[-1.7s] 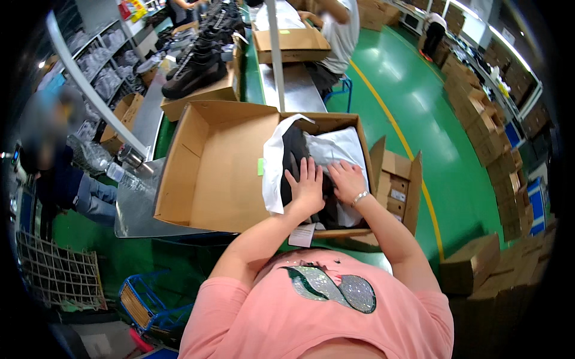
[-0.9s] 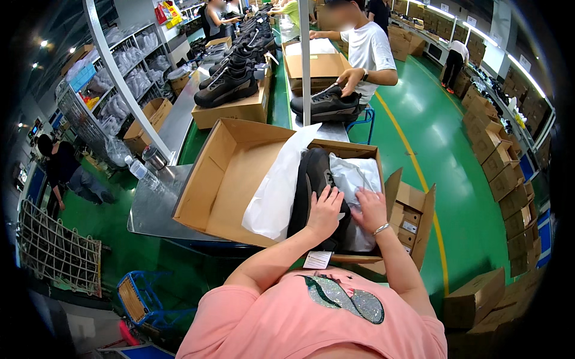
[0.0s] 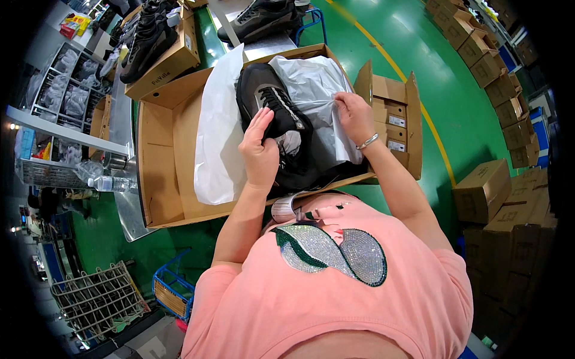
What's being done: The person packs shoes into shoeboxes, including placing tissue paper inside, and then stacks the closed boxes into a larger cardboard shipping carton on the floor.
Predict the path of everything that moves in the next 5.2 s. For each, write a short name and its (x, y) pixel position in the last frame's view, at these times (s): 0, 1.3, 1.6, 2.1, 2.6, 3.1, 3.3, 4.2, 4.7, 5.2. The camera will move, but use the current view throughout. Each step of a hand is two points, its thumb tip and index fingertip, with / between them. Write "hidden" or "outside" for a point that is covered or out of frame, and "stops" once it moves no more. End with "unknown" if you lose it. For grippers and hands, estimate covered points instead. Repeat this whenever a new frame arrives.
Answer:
brown cardboard shoebox: (247, 139) (247, 139) (247, 139) (236, 139) (242, 143) (237, 165) (238, 175) (248, 175) (292, 162) (324, 157)
black and grey sneaker: (274, 121) (265, 138) (267, 135) (267, 135) (269, 136) (255, 153) (249, 153) (257, 125) hidden hidden
white tissue paper: (319, 103) (380, 88) (379, 89) (361, 89) (358, 92) (314, 72) (291, 72) (286, 59) (310, 36) (330, 32)
white tissue paper: (218, 130) (211, 131) (214, 133) (215, 137) (207, 144) (222, 171) (216, 157) (241, 151) (295, 114) (330, 100)
left hand: (264, 138)/(271, 114) (252, 124)/(240, 104) (236, 140)/(218, 132) (218, 164)/(203, 158) (172, 210)/(162, 214) (198, 259)/(198, 255) (205, 274)/(205, 268) (253, 287)/(247, 278) (309, 270)/(303, 261) (331, 259)/(327, 253)
right hand: (340, 104)/(336, 100) (392, 100)/(385, 98) (458, 155)/(458, 128) (348, 131)/(359, 110) (356, 152)/(352, 136) (345, 131)/(331, 116) (329, 115)/(324, 101) (332, 127)/(329, 126) (356, 143)/(348, 145) (374, 133)/(368, 135)

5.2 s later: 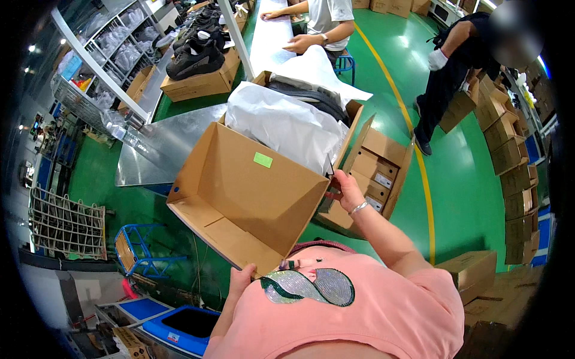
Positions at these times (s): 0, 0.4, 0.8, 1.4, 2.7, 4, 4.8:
brown cardboard shoebox: (268, 171) (276, 158) (281, 124) (275, 28) stops
brown cardboard shoebox: hidden hidden hidden (347, 215) (347, 215) (306, 243) (337, 245)
white tissue paper: (316, 74) (329, 73) hidden hidden hidden hidden hidden
white tissue paper: (283, 126) (293, 120) (296, 80) (314, 35) hidden hidden hidden
large cardboard shipping carton: (370, 178) (370, 178) (370, 178) (370, 178) (368, 182) (301, 190) (301, 190)
left hand: (252, 266)/(252, 260) (256, 249)/(255, 238) (284, 191)/(282, 182) (323, 107)/(324, 109) (280, 146)/(269, 132) (275, 148)/(266, 134) (300, 152)/(288, 138)
right hand: (333, 173)/(329, 174) (344, 159)/(340, 164) (361, 156)/(357, 154) (369, 268)/(369, 269) (328, 246)/(329, 247) (317, 254)/(322, 258) (360, 262)/(362, 269)

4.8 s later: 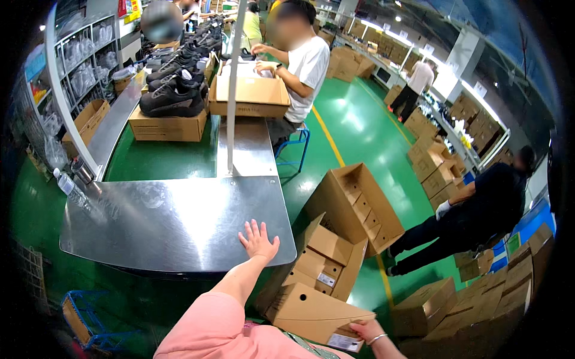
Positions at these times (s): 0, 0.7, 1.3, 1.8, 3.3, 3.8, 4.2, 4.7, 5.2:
brown cardboard shoebox: (320, 316) (338, 259) (211, 225) (210, 236) (236, 221) (242, 219) (266, 235) (182, 221) (184, 233)
left hand: (275, 237)/(261, 223) (276, 268)/(305, 273) (217, 263)/(219, 267) (161, 294)/(167, 298) (166, 244)/(163, 232) (181, 217)/(173, 204) (206, 280)/(189, 246) (155, 264)/(157, 251) (149, 266)/(170, 260)
right hand: (350, 325)/(352, 330) (331, 298)/(344, 290) (219, 301)/(211, 294) (271, 277)/(278, 279) (266, 264)/(251, 270) (278, 261)/(257, 268) (348, 231)/(335, 215) (218, 234)/(202, 254) (190, 264)/(190, 263)

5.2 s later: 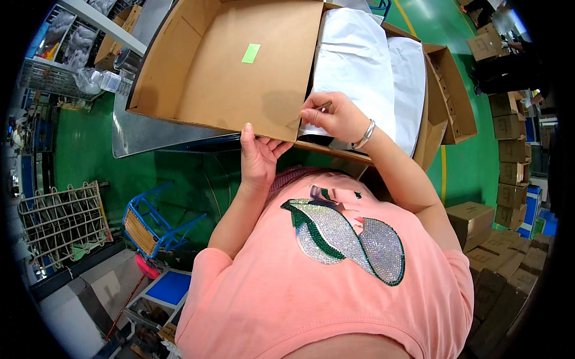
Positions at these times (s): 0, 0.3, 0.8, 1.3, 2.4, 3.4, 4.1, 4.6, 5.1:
brown cardboard shoebox: (283, 81) (291, 74) (303, 71) (303, 71) (312, 89) (227, 130) (225, 122) (220, 123) (212, 95)
white tissue paper: (352, 72) (347, 76) (353, 69) (278, 43) (275, 64) (201, 104) (197, 96) (194, 101) (201, 65)
white tissue paper: (407, 90) (411, 83) (405, 99) (397, 87) (459, 78) outside outside (251, 0) outside
thin metal tool: (312, 112) (371, 71) hidden hidden hidden hidden hidden hidden hidden
left hand: (244, 125)/(269, 114) (240, 127)/(222, 121) (353, 115)/(352, 100) (251, 89)/(259, 84) (177, 145)/(175, 148) (244, 251)/(241, 243) (241, 238)/(240, 232) (241, 231)/(247, 229) (233, 195)/(238, 191)
right hand: (305, 114)/(302, 113) (384, 69)/(373, 72) (422, 106)/(419, 106) (362, 118)/(365, 108) (416, 157)/(417, 149) (333, 76)/(334, 73) (304, 88)/(309, 88) (419, 78)/(345, 52) outside/(186, 352)

